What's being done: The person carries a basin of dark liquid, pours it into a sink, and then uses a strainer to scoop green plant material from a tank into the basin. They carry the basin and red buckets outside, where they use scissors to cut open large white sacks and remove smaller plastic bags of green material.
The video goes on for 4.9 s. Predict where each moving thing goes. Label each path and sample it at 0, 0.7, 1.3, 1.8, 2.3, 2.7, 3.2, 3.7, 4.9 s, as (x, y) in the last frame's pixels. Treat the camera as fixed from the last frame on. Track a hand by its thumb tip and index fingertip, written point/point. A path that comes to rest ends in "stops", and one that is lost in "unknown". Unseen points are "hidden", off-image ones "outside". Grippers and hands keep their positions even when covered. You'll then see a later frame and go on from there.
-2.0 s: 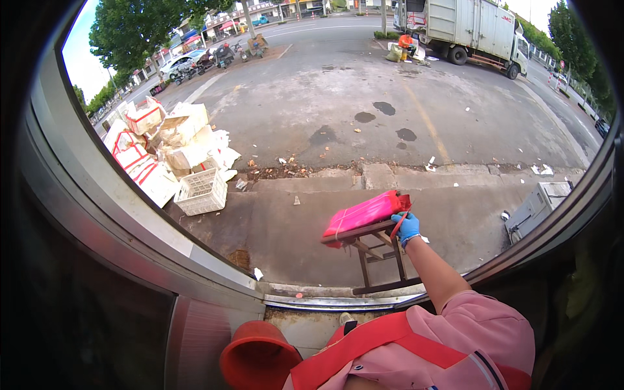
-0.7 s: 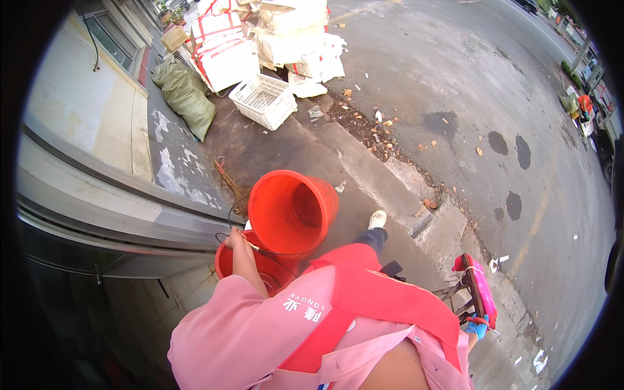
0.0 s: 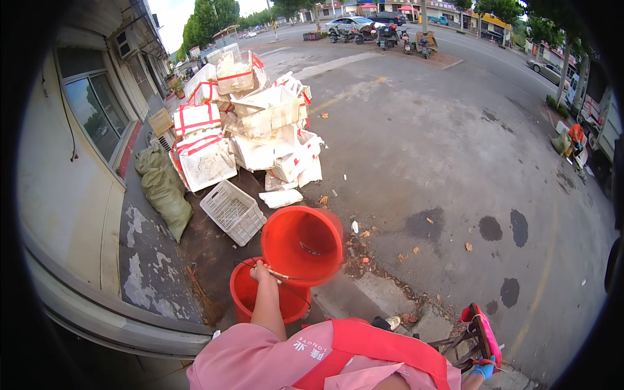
folding stool with pink cushion: (475, 339) (506, 303) (523, 237) (535, 193) (536, 175) (542, 161) (545, 133) (546, 132) (551, 121)
red-handled scissors: (486, 363) (522, 289) (533, 247) (541, 202) (542, 178) (547, 164) (551, 137) (551, 134) (553, 122)
red plastic bucket: (302, 245) (377, 224) (441, 151) (469, 137) (482, 123) (490, 113) (503, 105) (508, 99) (524, 95)
red plastic bucket: (270, 292) (332, 241) (429, 169) (451, 136) (469, 115) (483, 114) (496, 103) (503, 98) hidden
left hand: (260, 262)/(259, 264) (348, 212)/(349, 215) (421, 153)/(422, 157) (453, 127)/(454, 129) (471, 112)/(472, 114) (480, 107)/(481, 108) (495, 96)/(495, 98) (502, 94)/(503, 95) (520, 91)/(520, 92)
right hand: (494, 353)/(492, 350) (513, 315)/(513, 315) (532, 246)/(533, 245) (543, 201)/(542, 201) (542, 178)/(542, 177) (547, 163)/(548, 164) (551, 136)/(552, 136) (551, 134)/(552, 134) (554, 122)/(554, 122)

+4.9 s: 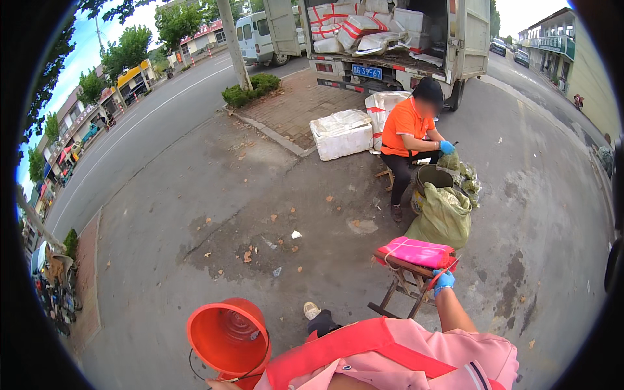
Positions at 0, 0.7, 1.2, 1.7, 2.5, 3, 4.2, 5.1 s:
folding stool with pink cushion: (411, 268) (361, 219) (346, 181) (327, 165) (316, 151) (305, 157) (270, 163) (270, 162)
red-handled scissors: (438, 276) (367, 205) (345, 169) (321, 146) (300, 133) (289, 139) (258, 143) (314, 147)
red plastic bucket: (228, 336) (209, 205) (214, 162) (231, 124) (265, 99) (284, 96) (306, 99) (306, 99)
red plastic bucket: hidden hidden (190, 188) (215, 139) (247, 103) (266, 96) (285, 97) (291, 101)
left hand: (214, 366)/(220, 369) (180, 223)/(184, 226) (185, 180)/(188, 183) (208, 137)/(209, 138) (249, 104)/(249, 105) (267, 98)/(267, 99) stops
right hand: (438, 271)/(440, 269) (369, 203)/(370, 200) (345, 167)/(345, 166) (321, 144)/(323, 144) (302, 132)/(304, 131) (292, 138)/(295, 139) (261, 144)/(261, 146) (317, 147)/(318, 148)

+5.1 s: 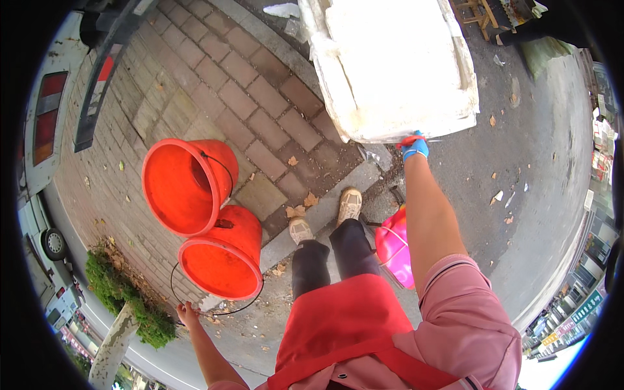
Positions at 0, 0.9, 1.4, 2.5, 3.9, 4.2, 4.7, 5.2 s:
red-handled scissors: (412, 140) (530, 190) (568, 220) (561, 224) (576, 214) (581, 189) (609, 160) hidden
white foam box with clear tape: (390, 63) (511, 136) (591, 153) (589, 150) (586, 200) (581, 179) (602, 149) (601, 123)
left hand: (185, 301)/(182, 301) (387, 10)/outside unknown
right hand: (416, 133)/(414, 129) (533, 181)/(533, 175) (571, 211)/(571, 211) (566, 221)/(564, 218) (579, 212)/(579, 211) (583, 186)/(582, 186) (611, 156)/(610, 152) unknown

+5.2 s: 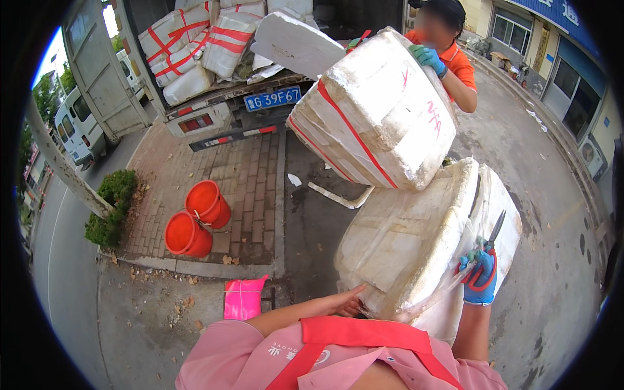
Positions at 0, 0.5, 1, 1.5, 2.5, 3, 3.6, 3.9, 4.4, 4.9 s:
red-handled scissors: (487, 253) (452, 232) (418, 209) (328, 186) (304, 105) (316, 84) outside (321, 37) (307, 42) (292, 30)
white foam box with clear tape: (427, 249) (423, 238) (371, 207) (263, 182) (230, 74) (295, 50) outside outside (323, 17) (323, 17)
left hand: (364, 286)/(367, 307) (359, 287)/(377, 302) (335, 284)/(350, 287) (247, 252)/(254, 248) (215, 126)/(211, 127) (256, 72)/(251, 70) (313, 7)/(311, 3) (273, 44)/(271, 43) (252, 51)/(250, 58) (251, 58)/(253, 62)
right hand: (481, 255)/(482, 246) (446, 238)/(442, 225) (419, 228)/(405, 215) (322, 204)/(317, 187) (294, 116)/(301, 92) (309, 82)/(314, 73) outside (317, 36)/(318, 34) (303, 40)/(304, 39) (292, 30)/(292, 27)

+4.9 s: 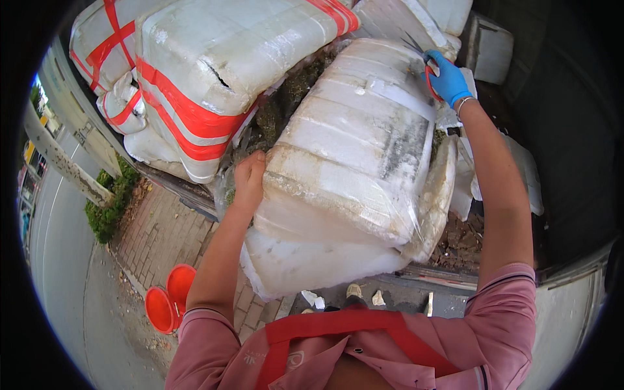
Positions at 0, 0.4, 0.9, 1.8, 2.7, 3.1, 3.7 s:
red-handled scissors: (427, 68) (405, 49) (394, 55) (398, 66) (445, 109) (480, 186) (491, 233)
broken white foam box: (346, 146) (351, 154) (348, 146) (344, 161) (371, 179) (364, 206) (383, 229)
broken white foam lid: (435, 200) (437, 200) (434, 180) (428, 202) (435, 243) (423, 282) (426, 293)
left hand: (258, 158)/(266, 165) (244, 165)/(255, 171) (250, 166)/(254, 184) (250, 177)/(253, 201) (240, 202)/(250, 225) (214, 225)/(226, 246) (211, 233)/(223, 255)
right hand: (427, 71)/(427, 58) (404, 47)/(403, 41) (393, 54)/(395, 48) (396, 65)/(399, 60) (440, 112)/(447, 103) (471, 189)/(485, 177) (482, 234)/(493, 224)

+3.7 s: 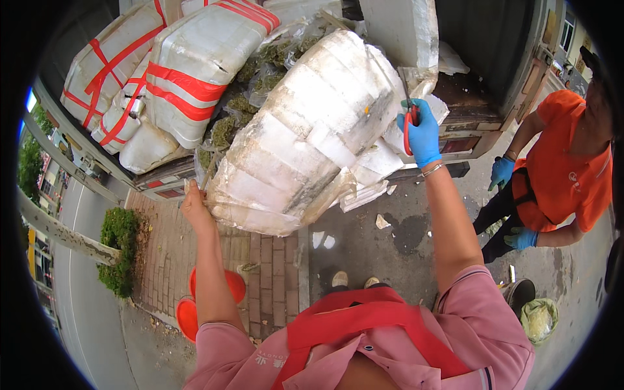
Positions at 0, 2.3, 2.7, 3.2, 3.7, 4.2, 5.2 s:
red-handled scissors: (409, 115) hidden (518, 379) (376, 370) (337, 346) (379, 313) (433, 172)
broken white foam box: (304, 136) (421, 335) (426, 349) (372, 283) (347, 253) (421, 68) outside
broken white foam lid: (366, 175) (473, 307) (433, 293) (412, 308) (399, 296) (435, 280) (462, 127)
left hand: (192, 185)/(204, 203) (333, 217)/(326, 236) (303, 195)/(296, 220) (283, 171)/(271, 198) (284, 184)/(281, 210) outside/(292, 10) outside

